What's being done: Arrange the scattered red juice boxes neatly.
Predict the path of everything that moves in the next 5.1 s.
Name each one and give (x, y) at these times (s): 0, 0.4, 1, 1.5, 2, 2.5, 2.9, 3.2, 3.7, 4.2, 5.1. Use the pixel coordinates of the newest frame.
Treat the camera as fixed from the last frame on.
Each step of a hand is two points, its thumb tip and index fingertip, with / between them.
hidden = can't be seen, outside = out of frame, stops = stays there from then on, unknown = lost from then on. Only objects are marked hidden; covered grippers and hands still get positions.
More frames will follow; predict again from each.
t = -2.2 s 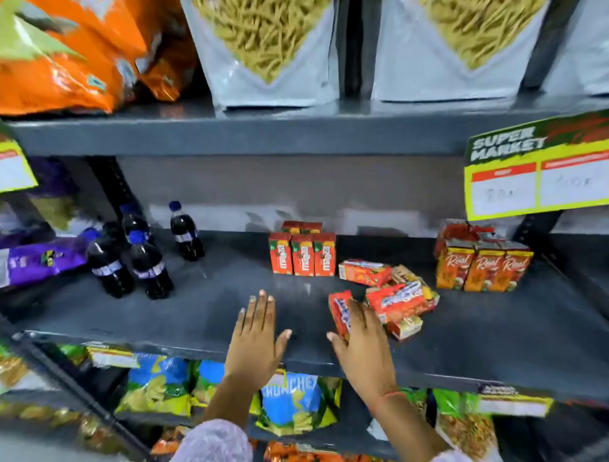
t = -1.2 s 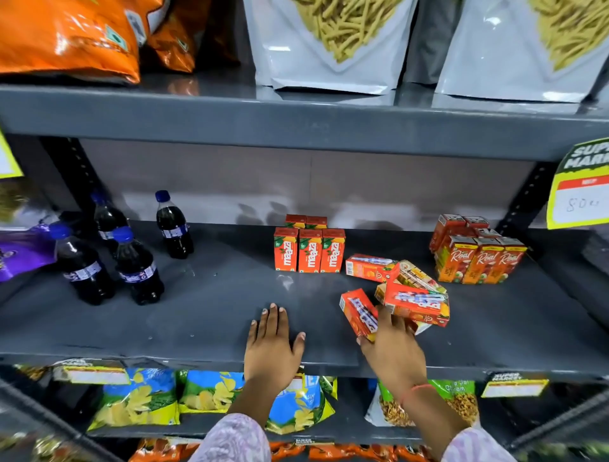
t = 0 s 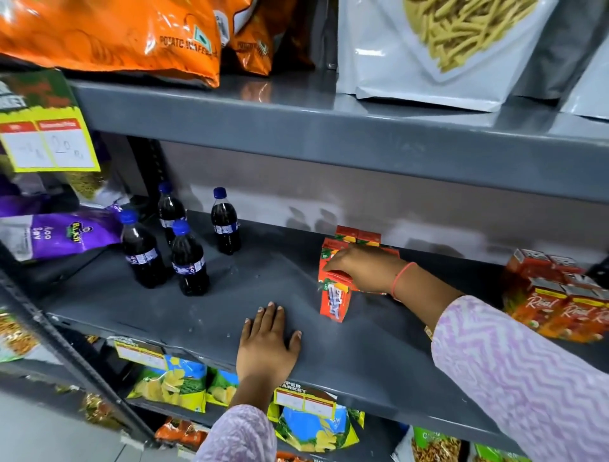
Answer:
red Maaza juice box: (483, 353) (483, 353) (483, 353) (483, 353) (436, 352) (376, 301) (365, 299) (366, 298) stops
left hand: (295, 328)/(278, 301) (295, 328)/(278, 301) (295, 328)/(278, 302) (318, 329)/(300, 307) (318, 328)/(301, 306) (319, 327)/(302, 305) (319, 327)/(301, 303) (319, 327)/(301, 304) (319, 328)/(301, 305) (319, 327)/(301, 303) (317, 325)/(296, 299)
right hand: (342, 276)/(325, 271) (325, 279)/(340, 273) (331, 262)/(353, 268) (501, 383)/(495, 340) (450, 354)/(447, 321) (387, 297)/(368, 274) (374, 289)/(347, 270) (374, 279)/(355, 269) (374, 292)/(368, 270) (373, 280)/(379, 272) (438, 308)/(426, 275)

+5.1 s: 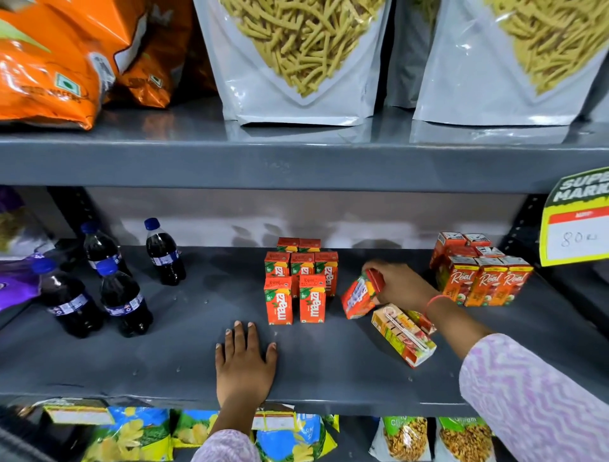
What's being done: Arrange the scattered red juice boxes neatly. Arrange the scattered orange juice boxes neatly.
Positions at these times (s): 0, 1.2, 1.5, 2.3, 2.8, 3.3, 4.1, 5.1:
red Maaza juice box: (362, 294) (347, 301) stops
orange Real juice box: (403, 335) (403, 335) (403, 335) (400, 334) (426, 344) (516, 317) (492, 311) (485, 306)
left hand: (270, 339)/(247, 318) (271, 339)/(247, 317) (271, 339)/(247, 317) (270, 342)/(249, 321) (328, 358)/(297, 339) (385, 349)/(351, 333) (384, 352)/(351, 336) (385, 355)/(350, 338)
right hand: (376, 299)/(362, 271) (348, 289)/(339, 281) (327, 292)/(350, 277) (407, 355)/(416, 337) (436, 352)/(438, 330) (527, 307)/(492, 293) (505, 299)/(473, 281) (500, 295)/(489, 273)

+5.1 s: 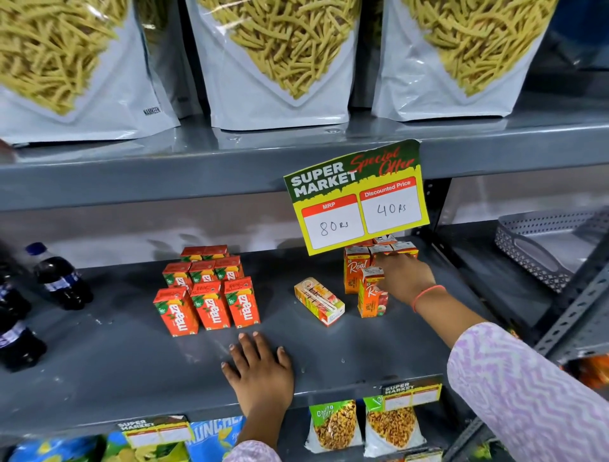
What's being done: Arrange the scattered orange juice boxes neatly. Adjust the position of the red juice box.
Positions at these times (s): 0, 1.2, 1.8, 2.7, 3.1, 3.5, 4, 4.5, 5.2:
orange Real juice box: (372, 291) (374, 292) (374, 292) (374, 292) (374, 292) (373, 289) (376, 292) (389, 319) (397, 321)
orange Real juice box: (319, 301) (388, 339) (407, 288) (406, 290) (406, 287) (400, 288) (401, 291) (417, 317) (428, 314)
left hand: (278, 352)/(254, 339) (301, 340)/(287, 319) (309, 335)/(293, 316) (310, 334)/(294, 315) (310, 334)/(295, 316) (379, 309)/(356, 290) (379, 307)/(369, 296) (394, 336)/(375, 326) (195, 336)/(155, 331)
right hand: (383, 280)/(376, 260) (402, 350)/(403, 325) (413, 279)/(387, 257) (406, 283)/(415, 273) (399, 278)/(416, 264) (398, 305)/(400, 299) (398, 303)/(400, 305) (414, 334)/(417, 331) (280, 346)/(288, 319)

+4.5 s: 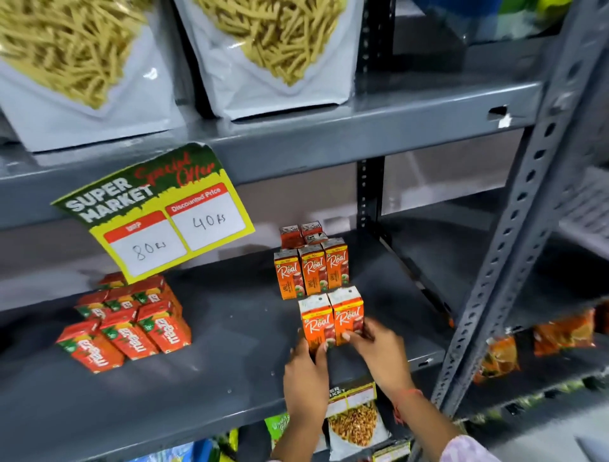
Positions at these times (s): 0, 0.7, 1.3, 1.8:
red Maaza juice box: (91, 347) (91, 347) (99, 342) (83, 369)
red Maaza juice box: (129, 335) (129, 335) (130, 333) (118, 359)
red Maaza juice box: (165, 327) (165, 327) (171, 322) (164, 346)
left hand: (322, 339)/(307, 330) (105, 373)/(60, 374) (120, 351)/(114, 350) (105, 379)/(102, 381)
right hand: (343, 334)/(347, 330) (201, 369)/(212, 337) (146, 345)/(167, 332) (133, 370)/(161, 366)

